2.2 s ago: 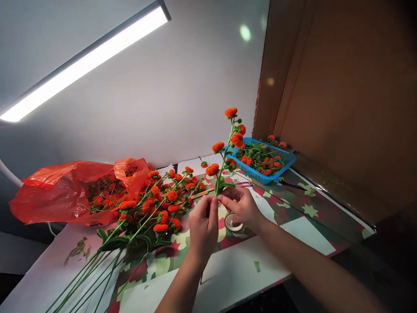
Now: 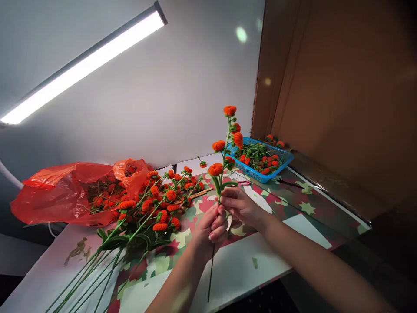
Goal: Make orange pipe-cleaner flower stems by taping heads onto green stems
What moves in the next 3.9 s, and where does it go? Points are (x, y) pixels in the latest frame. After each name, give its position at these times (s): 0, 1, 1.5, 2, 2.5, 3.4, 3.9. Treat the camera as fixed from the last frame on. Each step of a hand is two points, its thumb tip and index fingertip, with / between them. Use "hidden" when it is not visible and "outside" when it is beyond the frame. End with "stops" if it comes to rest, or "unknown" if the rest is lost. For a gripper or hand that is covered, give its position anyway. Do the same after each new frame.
orange flower stem with green leaves: (220, 185) (222, 184) (222, 186) (224, 183) (223, 184) (227, 180) (225, 180)
left hand: (219, 204)/(221, 214) (218, 203)/(220, 214) (216, 209)/(217, 215) (224, 205)/(223, 213) (223, 208)/(221, 211) (222, 208)/(225, 212) (227, 208)/(227, 210)
right hand: (220, 199)/(223, 202) (217, 197)/(218, 205) (218, 203)/(222, 207) (217, 199)/(223, 206) (219, 201)/(224, 208) (227, 193)/(217, 198) (221, 193)/(226, 198)

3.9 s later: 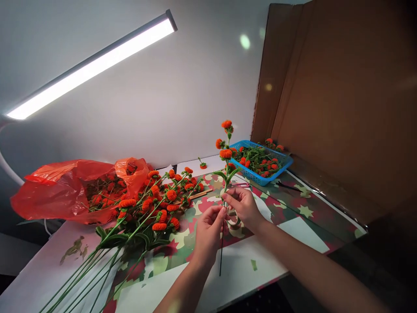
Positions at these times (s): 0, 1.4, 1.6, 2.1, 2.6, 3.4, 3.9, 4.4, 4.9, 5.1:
orange flower stem with green leaves: (226, 181) (196, 186) (209, 186) (211, 189) (210, 187) (213, 191) (206, 190) (213, 187) (209, 195) (210, 194)
roll of green floral tape: (233, 219) (238, 229) (232, 233) (232, 234) (223, 233) (229, 234) (228, 235) (232, 237) stops
left hand: (227, 208)/(227, 211) (214, 200)/(216, 201) (214, 199)/(219, 201) (215, 202)/(217, 200) (214, 202)/(216, 199) (215, 203)/(219, 203) (213, 201)/(214, 201) (216, 201)/(215, 197) (216, 206)/(213, 204) (217, 207)/(216, 204)
right hand: (222, 193)/(226, 199) (218, 205)/(226, 214) (216, 209)/(222, 215) (214, 208)/(218, 215) (212, 210)/(214, 216) (213, 213)/(214, 220) (211, 213)/(214, 219) (211, 209)/(216, 213) (215, 215)/(213, 216) (211, 218)/(214, 218)

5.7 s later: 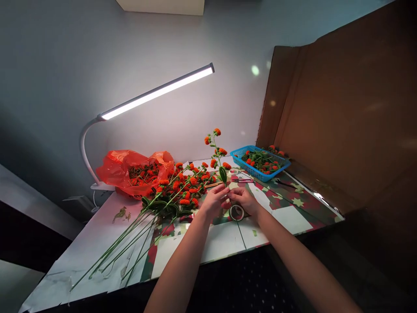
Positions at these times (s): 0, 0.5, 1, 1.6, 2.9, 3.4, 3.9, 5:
orange flower stem with green leaves: (223, 177) (222, 177) (223, 175) (218, 178) (215, 175) (214, 175) (214, 179) (215, 179)
left hand: (230, 188)/(228, 186) (227, 186)/(225, 185) (227, 187)/(223, 187) (227, 187)/(223, 185) (218, 178)/(214, 178) (220, 180)/(212, 174) (218, 182)/(220, 180) (222, 182)/(221, 185)

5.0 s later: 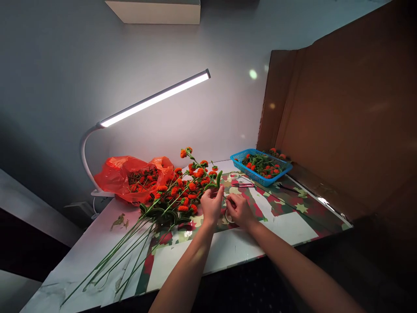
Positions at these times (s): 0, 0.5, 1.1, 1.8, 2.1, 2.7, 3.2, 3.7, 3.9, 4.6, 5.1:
orange flower stem with green leaves: (214, 184) (215, 184) (216, 183) (219, 180) (223, 181) (221, 181) (219, 179) (220, 178) (223, 177) (218, 177) (218, 178)
left hand: (221, 187)/(220, 191) (209, 187)/(214, 184) (222, 188)/(221, 188) (226, 187)/(228, 189) (226, 189)/(228, 190) (228, 192)/(225, 191) (224, 191)/(223, 189) (225, 192)/(223, 187) (224, 192)/(221, 184) (224, 191)/(219, 187) (224, 190)/(219, 188)

